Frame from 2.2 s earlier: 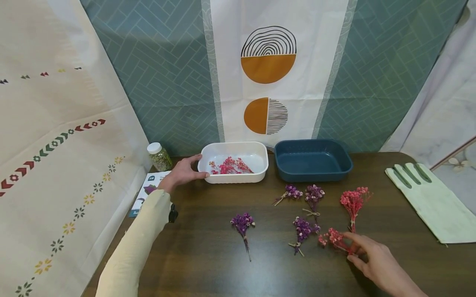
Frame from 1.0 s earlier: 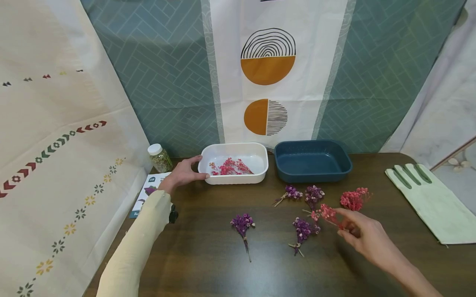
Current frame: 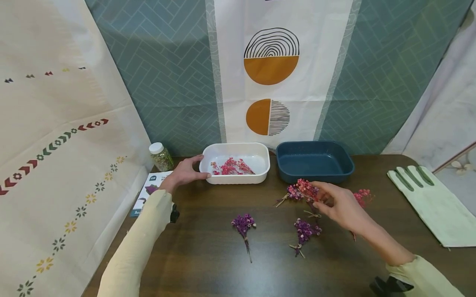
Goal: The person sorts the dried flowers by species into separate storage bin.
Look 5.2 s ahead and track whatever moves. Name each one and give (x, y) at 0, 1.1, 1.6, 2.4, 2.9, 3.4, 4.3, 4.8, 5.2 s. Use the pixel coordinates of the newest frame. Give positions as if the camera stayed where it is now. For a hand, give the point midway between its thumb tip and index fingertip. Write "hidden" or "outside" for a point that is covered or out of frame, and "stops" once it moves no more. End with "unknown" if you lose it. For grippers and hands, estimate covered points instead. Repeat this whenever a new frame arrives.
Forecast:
small pink dried flower sprig: (307, 191) (278, 165) (269, 158) (257, 153) (252, 151) (247, 152) (256, 162) stops
right hand: (310, 195) (283, 170) (275, 163) (261, 156) (256, 155) (252, 155) (266, 150) (285, 156) (315, 165)

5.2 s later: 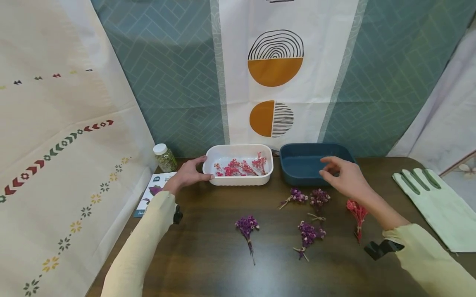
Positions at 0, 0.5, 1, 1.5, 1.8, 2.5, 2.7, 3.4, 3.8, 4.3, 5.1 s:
full pink dried flower bunch: (358, 210) (358, 210) (358, 210) (358, 210) (358, 210) (365, 208) (366, 209) (370, 209) (370, 206) (369, 203) (362, 191)
right hand: (319, 167) (347, 186) (364, 207) (366, 217) (364, 216) (362, 214) (362, 215) (366, 215) (367, 214) (367, 211) (361, 201)

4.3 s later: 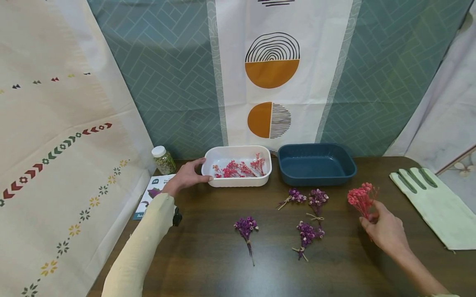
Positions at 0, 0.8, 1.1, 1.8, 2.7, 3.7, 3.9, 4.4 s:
full pink dried flower bunch: (361, 200) (355, 187) (349, 185) (331, 172) (303, 160) (270, 154) (264, 154) (253, 155)
right hand: (365, 210) (359, 200) (354, 197) (335, 180) (309, 168) (276, 161) (271, 160) (258, 159)

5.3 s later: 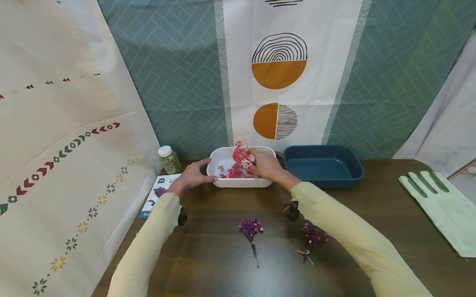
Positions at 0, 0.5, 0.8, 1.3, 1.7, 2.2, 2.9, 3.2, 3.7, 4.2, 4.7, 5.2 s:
right hand: (247, 159) (242, 161) (240, 162) (239, 163) (243, 160) (265, 155) (296, 158) (308, 158) (335, 156) (358, 165) (353, 167) (350, 165)

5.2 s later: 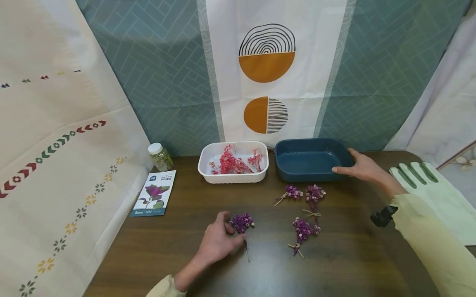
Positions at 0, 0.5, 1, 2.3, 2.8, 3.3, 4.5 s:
purple dried flower bunch: (242, 224) (242, 224) (243, 223) (244, 224) (251, 213) (264, 185) (294, 152)
left hand: (235, 226) (239, 226) (239, 226) (241, 223) (247, 212) (262, 184) (292, 150)

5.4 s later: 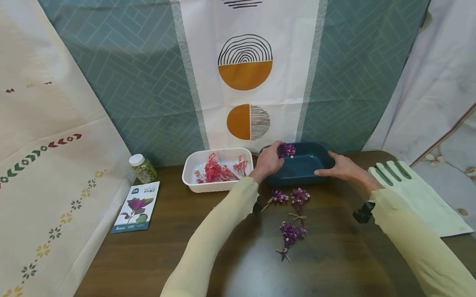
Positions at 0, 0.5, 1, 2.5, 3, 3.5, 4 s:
purple dried flower bunch: (286, 152) (289, 163) stops
left hand: (282, 150) (282, 154) (278, 157) (268, 198) stops

